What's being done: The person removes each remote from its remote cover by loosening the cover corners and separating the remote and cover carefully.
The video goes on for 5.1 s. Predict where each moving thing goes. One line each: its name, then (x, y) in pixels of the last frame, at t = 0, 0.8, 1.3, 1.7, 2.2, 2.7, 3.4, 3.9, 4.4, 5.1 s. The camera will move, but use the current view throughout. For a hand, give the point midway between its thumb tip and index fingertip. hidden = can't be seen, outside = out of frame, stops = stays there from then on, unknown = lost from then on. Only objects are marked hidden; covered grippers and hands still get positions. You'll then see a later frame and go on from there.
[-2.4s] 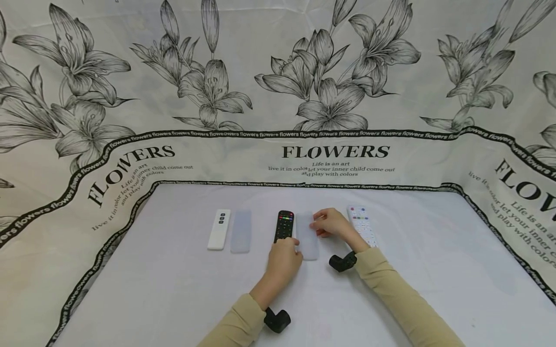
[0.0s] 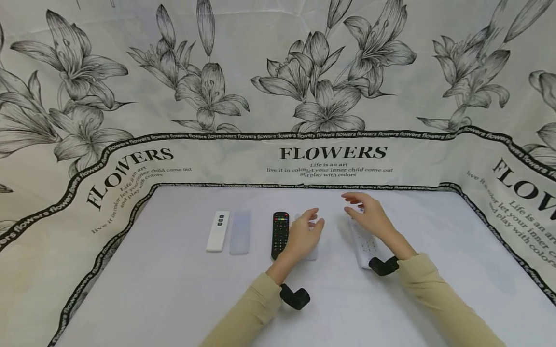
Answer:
large white remote control: (363, 238) (364, 237) (364, 236) (364, 236) (364, 236) (365, 235) (364, 230) (363, 227) (365, 223) (367, 209)
large translucent remote cover: (363, 240) (364, 238) (364, 238) (364, 238) (364, 238) (365, 237) (364, 231) (363, 228) (365, 224) (367, 209)
left hand: (329, 212) (363, 230) (363, 230) (363, 233) (364, 233) (364, 233) (361, 229) (360, 228) (364, 221) (365, 210)
right hand: (352, 201) (378, 215) (375, 220) (375, 222) (374, 222) (374, 222) (377, 223) (375, 222) (378, 219) (378, 212)

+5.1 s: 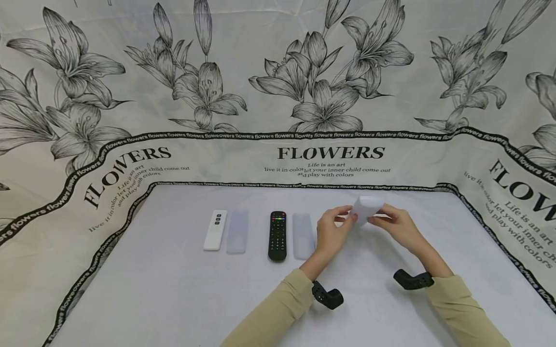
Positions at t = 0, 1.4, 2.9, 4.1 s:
large white remote control: (363, 209) (356, 227) (356, 245) (356, 246)
large translucent remote cover: (363, 209) (356, 229) (356, 247) (356, 248)
left hand: (362, 210) (355, 220) (355, 245) (351, 230)
right hand: (375, 212) (370, 214) (368, 233) (364, 217)

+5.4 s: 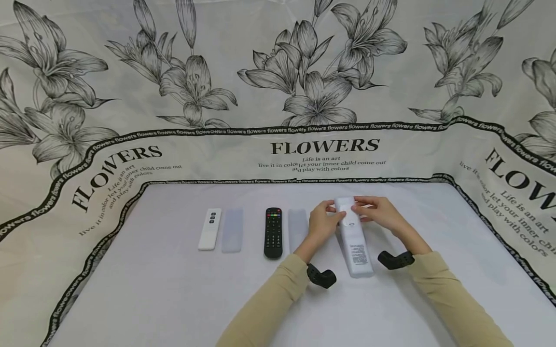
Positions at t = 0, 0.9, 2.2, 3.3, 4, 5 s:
large white remote control: (353, 236) (353, 234) (352, 239) (348, 223) (347, 221) (348, 218)
large translucent remote cover: (353, 238) (353, 236) (352, 239) (348, 224) (347, 222) (348, 220)
left hand: (347, 206) (343, 202) (342, 198) (343, 188) stops
right hand: (360, 202) (365, 198) (364, 195) (369, 185) stops

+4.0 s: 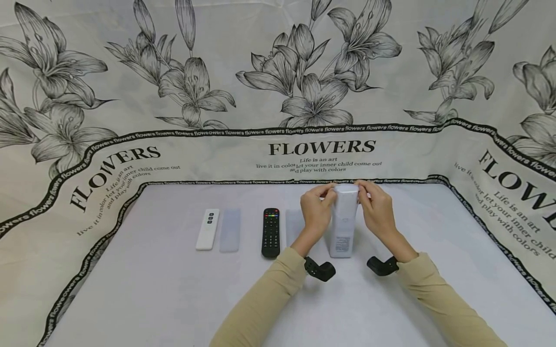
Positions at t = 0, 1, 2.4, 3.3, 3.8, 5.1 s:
left hand: (342, 187) (344, 188) (345, 193) (343, 207) (347, 208) (348, 210)
right hand: (365, 185) (365, 185) (365, 190) (364, 210) (368, 208) (368, 207)

